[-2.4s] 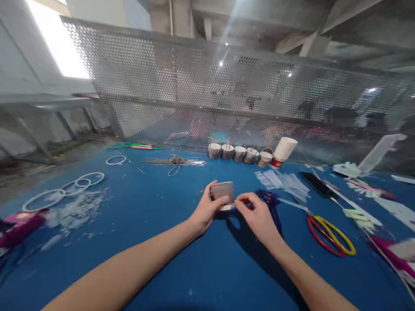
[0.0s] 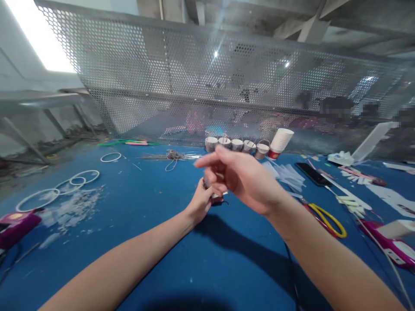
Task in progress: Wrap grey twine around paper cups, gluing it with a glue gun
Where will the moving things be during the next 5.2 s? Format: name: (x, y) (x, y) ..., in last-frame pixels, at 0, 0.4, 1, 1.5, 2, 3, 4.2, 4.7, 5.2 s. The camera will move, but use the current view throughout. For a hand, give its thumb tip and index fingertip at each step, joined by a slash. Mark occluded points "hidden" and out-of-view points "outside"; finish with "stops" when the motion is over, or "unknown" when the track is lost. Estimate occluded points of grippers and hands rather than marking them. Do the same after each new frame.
twine-wrapped paper cup: (215, 195) (216, 183) (220, 187) stops
right hand: (214, 145)/(198, 170) (227, 195)/(227, 188) (231, 197)/(232, 200) (232, 196)/(232, 202) (231, 195)/(234, 201) (229, 197)/(231, 203) (233, 193)/(231, 198) stops

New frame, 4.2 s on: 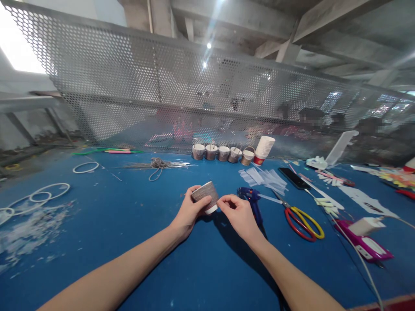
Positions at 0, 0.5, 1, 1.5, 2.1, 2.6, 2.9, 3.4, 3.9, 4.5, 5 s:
right hand: (219, 202)/(218, 207) (218, 202)/(220, 207) (219, 202)/(219, 207) (218, 202)/(220, 207) (218, 202)/(219, 209) (219, 202)/(220, 209) (218, 203)/(220, 210) (217, 203)/(219, 210) (218, 204)/(219, 211) (216, 211)/(217, 215) (217, 207)/(218, 206)

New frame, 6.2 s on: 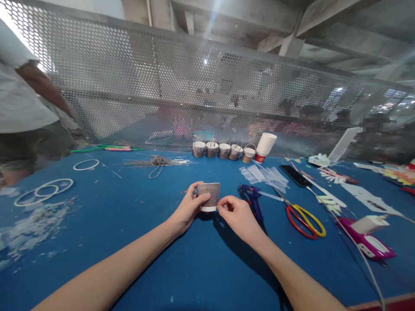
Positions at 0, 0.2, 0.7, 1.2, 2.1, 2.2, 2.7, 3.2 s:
grey twine strand: (218, 208) (218, 213) (219, 217) (219, 215) (218, 213) stops

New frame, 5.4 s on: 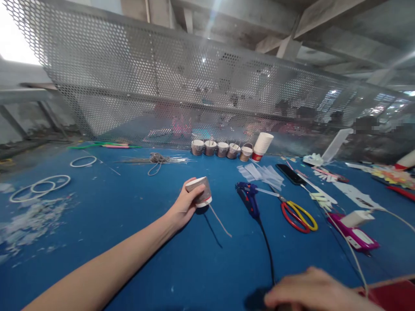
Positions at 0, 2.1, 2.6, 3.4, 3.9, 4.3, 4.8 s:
twine-wrapped paper cup: (200, 192) (212, 193) (208, 191) stops
blue hot glue gun: (248, 194) (243, 196) (233, 234) (254, 205) (246, 211) stops
grey twine strand: (220, 221) hidden hidden hidden (205, 221) (206, 219) (207, 218)
left hand: (205, 186)/(195, 179) (215, 195)/(205, 185) (211, 190)/(204, 190) (209, 191)/(203, 183) stops
right hand: outside/(264, 304) (229, 206)/(225, 207) (224, 239)/(221, 228) (247, 210)/(252, 220) (239, 214)/(243, 222) (239, 215)/(243, 224) (240, 216)/(243, 225)

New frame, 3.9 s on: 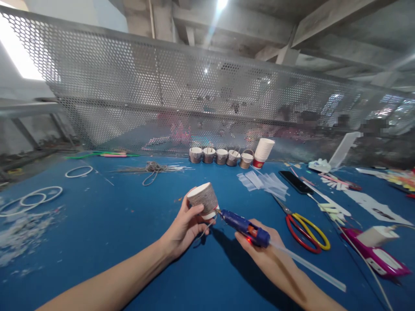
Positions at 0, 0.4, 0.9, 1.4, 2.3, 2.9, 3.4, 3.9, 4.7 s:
twine-wrapped paper cup: (204, 200) (203, 201) (204, 203) (204, 204) (204, 205) (204, 205) (202, 203) (205, 204) (209, 208)
blue hot glue gun: (245, 228) (245, 230) (246, 231) (248, 231) (250, 233) (252, 231) (255, 224) (253, 218) (250, 207)
grey twine strand: (200, 238) (201, 236) (202, 235) (203, 234) (206, 231) (207, 229) (204, 225) (207, 231) (223, 223)
left hand: (206, 205)/(199, 190) (206, 206)/(199, 191) (204, 206)/(201, 191) (202, 208)/(205, 197) (199, 208)/(210, 203) (196, 208)/(213, 207) (194, 204)/(212, 206) (200, 207)/(210, 203) (211, 212)/(208, 196)
right hand: (237, 231)/(242, 240) (238, 233)/(242, 243) (238, 234)/(243, 245) (239, 235)/(247, 247) (239, 238)/(250, 252) (242, 237)/(250, 250) (246, 228)/(254, 248) unknown

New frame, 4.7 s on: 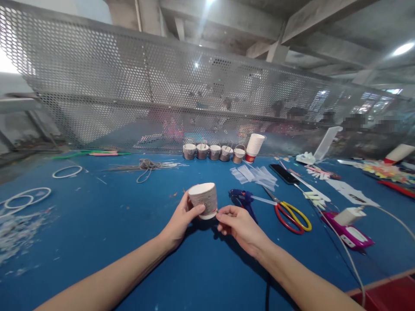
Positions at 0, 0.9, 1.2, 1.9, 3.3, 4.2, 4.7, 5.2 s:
twine-wrapped paper cup: (204, 200) (207, 204) (207, 205) (207, 207) stops
left hand: (205, 204)/(202, 190) (208, 206)/(204, 192) (210, 206)/(205, 193) (209, 207)/(207, 195) (207, 207)/(208, 196) (211, 211)/(211, 197) (211, 211)/(209, 196) (209, 209)/(205, 192)
right hand: (213, 215)/(219, 215) (221, 216)/(220, 222) stops

